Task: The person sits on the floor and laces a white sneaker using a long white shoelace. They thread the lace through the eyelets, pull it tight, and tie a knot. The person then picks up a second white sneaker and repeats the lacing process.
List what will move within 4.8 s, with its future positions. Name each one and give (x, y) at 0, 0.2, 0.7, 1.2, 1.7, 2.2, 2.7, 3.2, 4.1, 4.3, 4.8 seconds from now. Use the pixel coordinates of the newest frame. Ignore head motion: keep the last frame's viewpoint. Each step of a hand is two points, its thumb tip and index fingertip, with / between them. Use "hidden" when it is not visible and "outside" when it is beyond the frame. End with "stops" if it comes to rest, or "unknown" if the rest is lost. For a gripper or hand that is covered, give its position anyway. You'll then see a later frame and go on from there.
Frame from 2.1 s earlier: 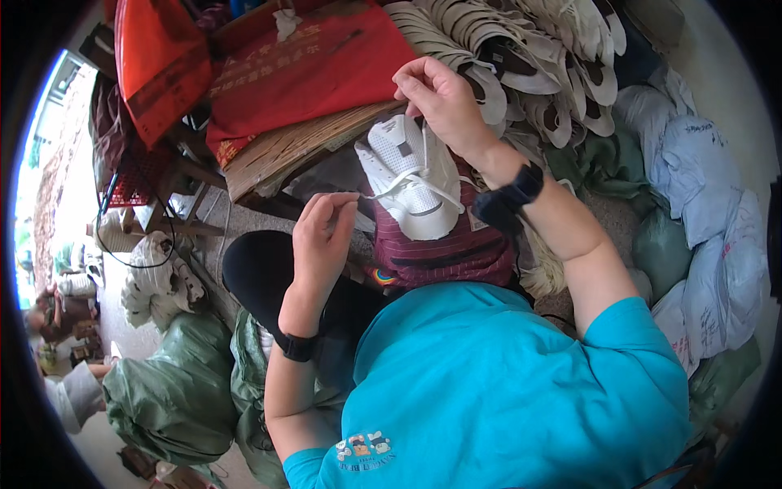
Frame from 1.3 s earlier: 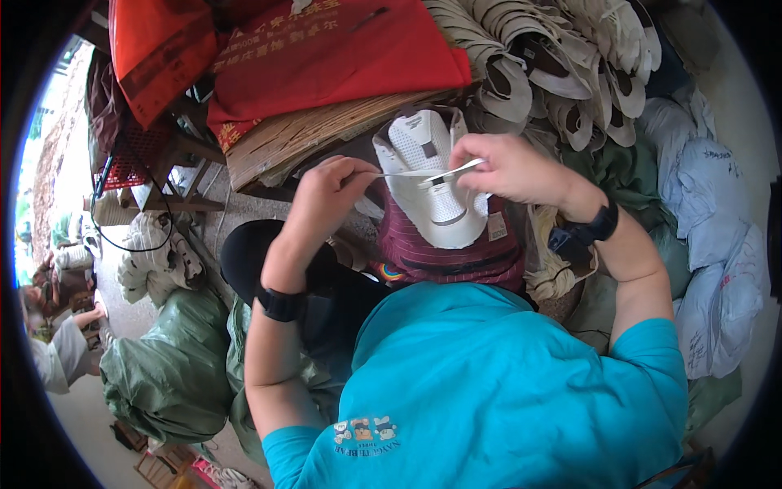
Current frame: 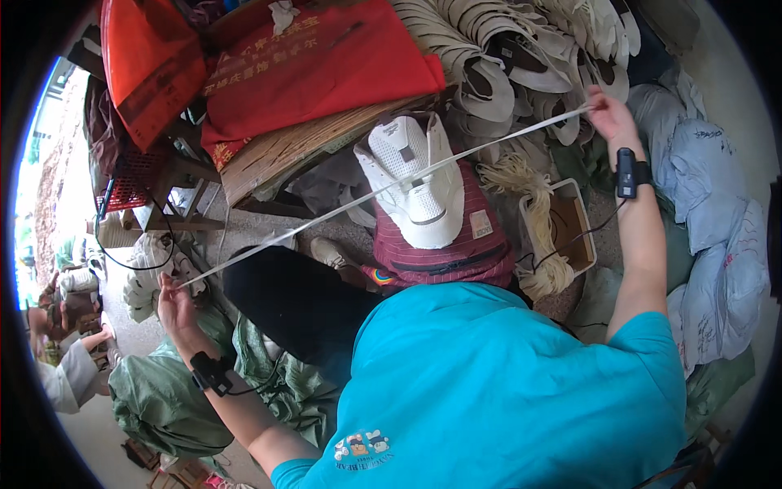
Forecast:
white shoelace: (413, 178) (411, 177) (418, 176) (421, 181) (423, 180) (415, 180) (418, 179) (416, 175) (385, 177) (366, 175) (341, 112)
left hand: (161, 284)/(161, 272) (157, 269)/(152, 257) (368, 175)/(373, 175) (386, 190)/(387, 196) (389, 188)/(382, 187) (386, 194)/(383, 187) (382, 193)/(384, 176) (390, 178)/(378, 182) (348, 86)/(361, 89) (355, 91)/(386, 89) (269, 32)/(328, 20)
right hand: (596, 92)/(589, 85) (632, 98)/(630, 88) (451, 141)/(446, 142) (445, 170)/(454, 183) (438, 166)/(450, 171) (439, 175)/(445, 169) (458, 171)/(442, 152) (438, 175)/(440, 154) (372, 104)/(376, 125) outside/(333, 8) (438, 116)/(431, 106)

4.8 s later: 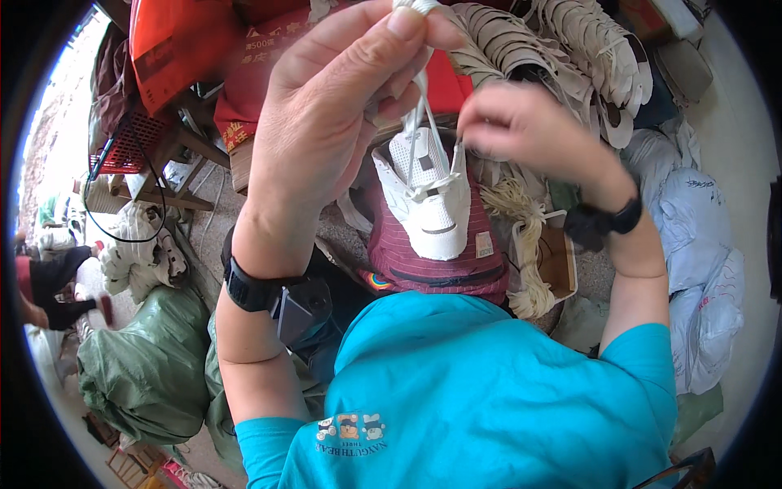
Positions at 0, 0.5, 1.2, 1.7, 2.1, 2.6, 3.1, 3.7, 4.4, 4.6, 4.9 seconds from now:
white shoelace: (425, 122) (415, 112) (411, 97) (389, 152) (417, 174) (421, 180) stops
left hand: (374, 15)/(432, 25) (372, 19)/(417, 18) outside (214, 103)/(231, 86) (188, 193)/(192, 179) (207, 180)/(220, 166) (375, 167)/(387, 174) (389, 187)/(392, 197) (393, 181)/(386, 176) (402, 173)/(392, 177) (415, 123)/(424, 144)
right hand: (474, 138)/(468, 128) (428, 185)/(423, 178) (456, 148)/(444, 140) (474, 79)/(456, 96) (540, 92)/(533, 97) (611, 127)/(603, 123) (459, 168)/(457, 176) (457, 177)/(462, 172) (455, 175)/(460, 166) (439, 165)/(447, 166) (425, 156)/(427, 165)

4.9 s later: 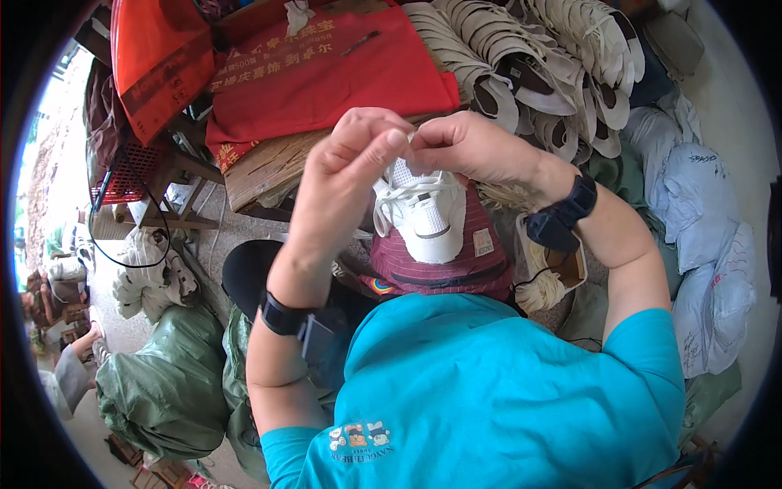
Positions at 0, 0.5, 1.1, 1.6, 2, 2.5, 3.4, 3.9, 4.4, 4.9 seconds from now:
white shoelace: (409, 187) (414, 185) (412, 183) (418, 186) (407, 181) (420, 185) (418, 187) (420, 190) (381, 196) (409, 185)
left hand: (394, 131)/(406, 150) (397, 171)/(407, 170) (397, 172)/(408, 171) (405, 180)/(397, 175) (406, 179)/(397, 175) (406, 180)/(398, 174) (405, 183)/(395, 177) (406, 186)/(397, 179) (356, 181)/(363, 177) (392, 188)/(391, 181)
right hand: (412, 160)/(416, 169) (432, 163)/(430, 158) (434, 176)/(434, 169) (433, 159)/(426, 146) (426, 170)/(419, 159) (429, 168)/(430, 165) (427, 163)/(430, 157) (421, 169)/(420, 168) (358, 160)/(351, 156) (354, 124)/(348, 125)

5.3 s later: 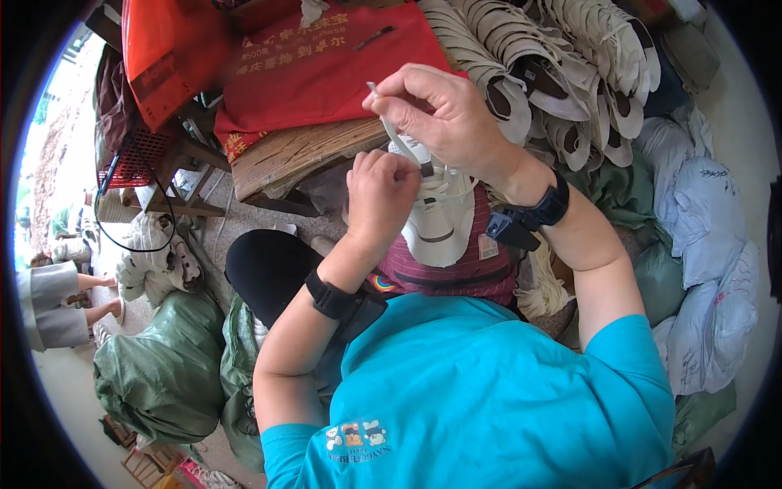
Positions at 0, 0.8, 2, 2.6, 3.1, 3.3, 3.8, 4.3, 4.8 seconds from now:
white shoelace: (428, 185) (422, 181) (434, 179) (441, 170) (432, 182) (437, 182) (416, 176) stops
left hand: (411, 177)/(407, 175) (405, 173)/(398, 169) (404, 197)/(397, 193) (399, 189)/(398, 175) (401, 164)/(400, 151) (375, 169)/(375, 163) (254, 209)/(259, 193) (252, 197)/(254, 185) (242, 213)/(244, 198)
right hand: (383, 109)/(376, 100) (442, 173)/(446, 163) (480, 120)/(479, 118) (653, 83)/(647, 77) (452, 195)/(459, 180) (457, 187)/(461, 180) (453, 160)/(458, 161) (435, 167)/(433, 155) (447, 156)/(452, 165)

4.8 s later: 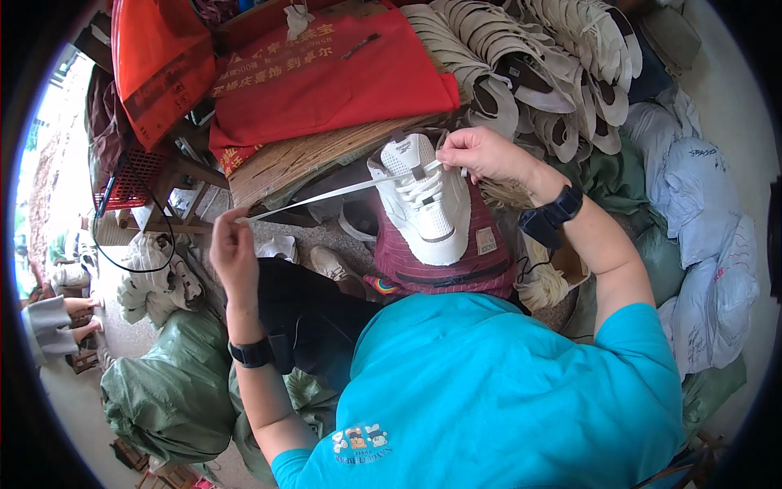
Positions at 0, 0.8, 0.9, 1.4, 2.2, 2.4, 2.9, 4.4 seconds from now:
left hand: (242, 226)/(244, 212) (215, 259)/(218, 265) (215, 259)/(220, 268) (267, 219)/(271, 205) (381, 189)/(384, 196) (384, 188)/(384, 196) (384, 183)/(373, 182) (425, 122)/(439, 132)
right hand: (440, 158)/(445, 166) (531, 137)/(523, 137) (538, 133)/(529, 131) (515, 130)/(506, 120) (445, 168)/(438, 156) (447, 165)/(437, 153) (451, 157)/(439, 149) (408, 73)/(404, 84)

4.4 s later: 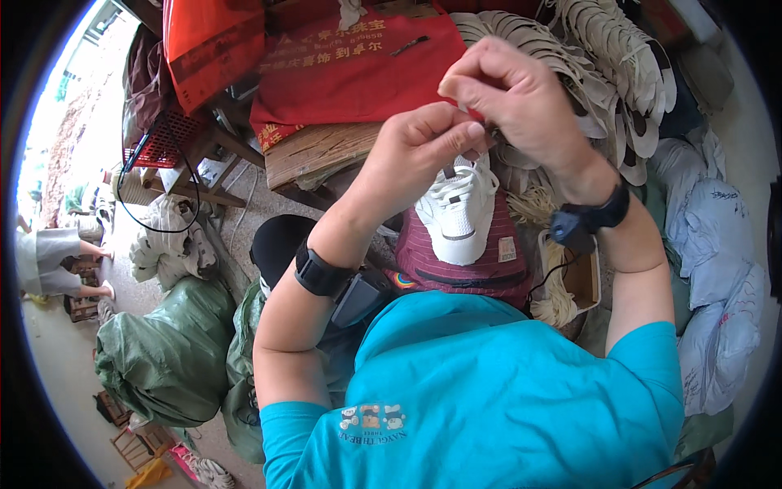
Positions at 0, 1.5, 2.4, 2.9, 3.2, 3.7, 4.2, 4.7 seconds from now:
white shoelace: (455, 181) (449, 179) (447, 183) (448, 183) (447, 183) (431, 184) (403, 158) (421, 175)
white sneaker upper: (456, 204) (456, 204) (455, 204) (456, 203) (454, 204) (450, 205) (427, 189) (448, 199)
left hand: (471, 126)/(482, 138) (402, 172)/(403, 177) (403, 181)/(400, 188) (402, 180)/(395, 185) (407, 175)/(398, 177) (389, 176)/(395, 162) (391, 151)/(383, 137) (401, 145)/(400, 147)
right hand: (462, 78)/(456, 88) (490, 161)/(486, 170) (485, 161)/(490, 154) (487, 163)/(476, 146) (476, 164)/(476, 158) (470, 174)/(450, 164) (444, 153)/(437, 138) (448, 154)/(455, 147)

